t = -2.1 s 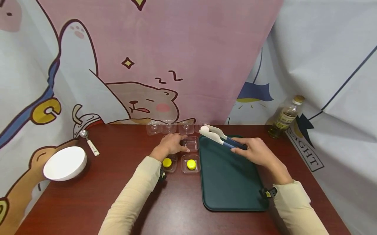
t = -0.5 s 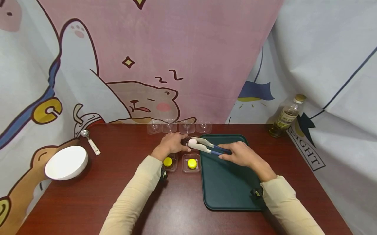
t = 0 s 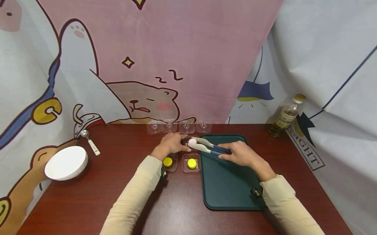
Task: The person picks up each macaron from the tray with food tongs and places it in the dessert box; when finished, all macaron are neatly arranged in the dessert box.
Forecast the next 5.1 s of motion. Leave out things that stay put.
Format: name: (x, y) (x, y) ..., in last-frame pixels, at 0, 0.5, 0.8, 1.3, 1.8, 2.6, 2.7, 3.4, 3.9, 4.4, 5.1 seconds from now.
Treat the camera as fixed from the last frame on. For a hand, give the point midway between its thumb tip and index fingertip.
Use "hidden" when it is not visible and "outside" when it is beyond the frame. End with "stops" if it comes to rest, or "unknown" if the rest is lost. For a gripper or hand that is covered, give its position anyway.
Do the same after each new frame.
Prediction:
blue and white food tongs: (222, 151) (222, 151) (222, 151) (224, 150) (237, 145) (266, 147) (268, 148) (269, 152) (267, 154) (265, 157) (266, 158)
right hand: (222, 152) (222, 152) (222, 152) (225, 151) (239, 146) (267, 146) (270, 147) (271, 151) (269, 153) stops

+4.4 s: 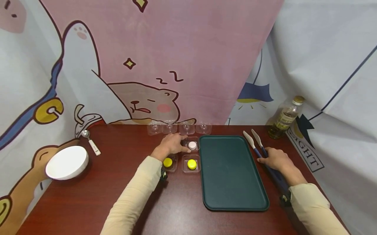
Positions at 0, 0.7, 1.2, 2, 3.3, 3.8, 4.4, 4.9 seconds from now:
right hand: (266, 155) (267, 155) (258, 134) (227, 128) (214, 132) (213, 133) (214, 131) (217, 131)

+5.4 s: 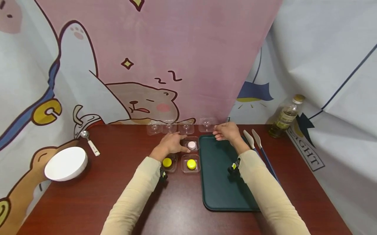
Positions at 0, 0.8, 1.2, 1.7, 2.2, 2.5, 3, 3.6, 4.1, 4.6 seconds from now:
clear plastic dome lid: (206, 124) (201, 120) (196, 120) (196, 122) (196, 122) (194, 128) (192, 132) (191, 141) stops
left hand: (193, 144) (192, 133) (191, 122) (192, 121) (192, 121) (193, 125) (192, 131) (191, 141) stops
right hand: (219, 128) (212, 126) (208, 124) (207, 124) (206, 123) (205, 126) (203, 132) (201, 140) (199, 142) (199, 143)

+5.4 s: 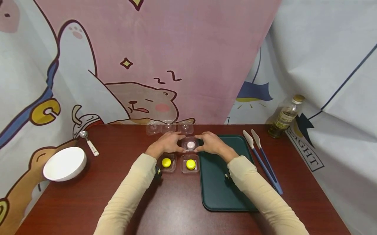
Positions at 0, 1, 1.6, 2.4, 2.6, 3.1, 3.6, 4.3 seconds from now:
left hand: (190, 144) (187, 142) (167, 139) (169, 142) (169, 142) (169, 142) (170, 142) (166, 136)
right hand: (198, 144) (198, 143) (201, 128) (197, 130) (196, 130) (197, 129) (200, 127) (196, 127)

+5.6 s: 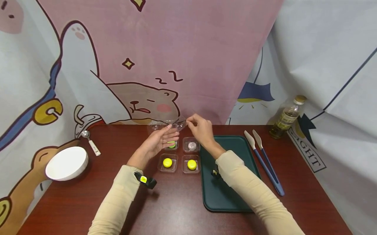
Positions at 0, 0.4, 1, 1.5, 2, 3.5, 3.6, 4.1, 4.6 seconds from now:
clear plastic dome lid: (180, 125) (177, 126) (176, 131) (174, 134) (172, 139) (170, 142) stops
left hand: (178, 128) (174, 127) (175, 131) (174, 135) (171, 137) (169, 142) stops
right hand: (191, 121) (189, 124) (186, 132) (184, 135) (182, 138) (178, 142) stops

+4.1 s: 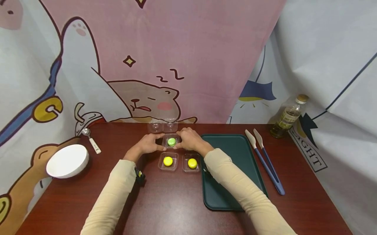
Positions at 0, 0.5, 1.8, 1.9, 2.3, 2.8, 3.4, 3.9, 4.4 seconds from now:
clear plastic dome lid: (155, 127) (155, 127) (155, 127) (155, 127) (156, 127) (155, 127) (155, 127) (155, 125) (166, 123)
left hand: (169, 141) (169, 141) (151, 133) (152, 132) (153, 132) (154, 132) (152, 132) (152, 130) (163, 128)
right hand: (179, 141) (179, 141) (201, 154) (200, 157) (199, 164) stops

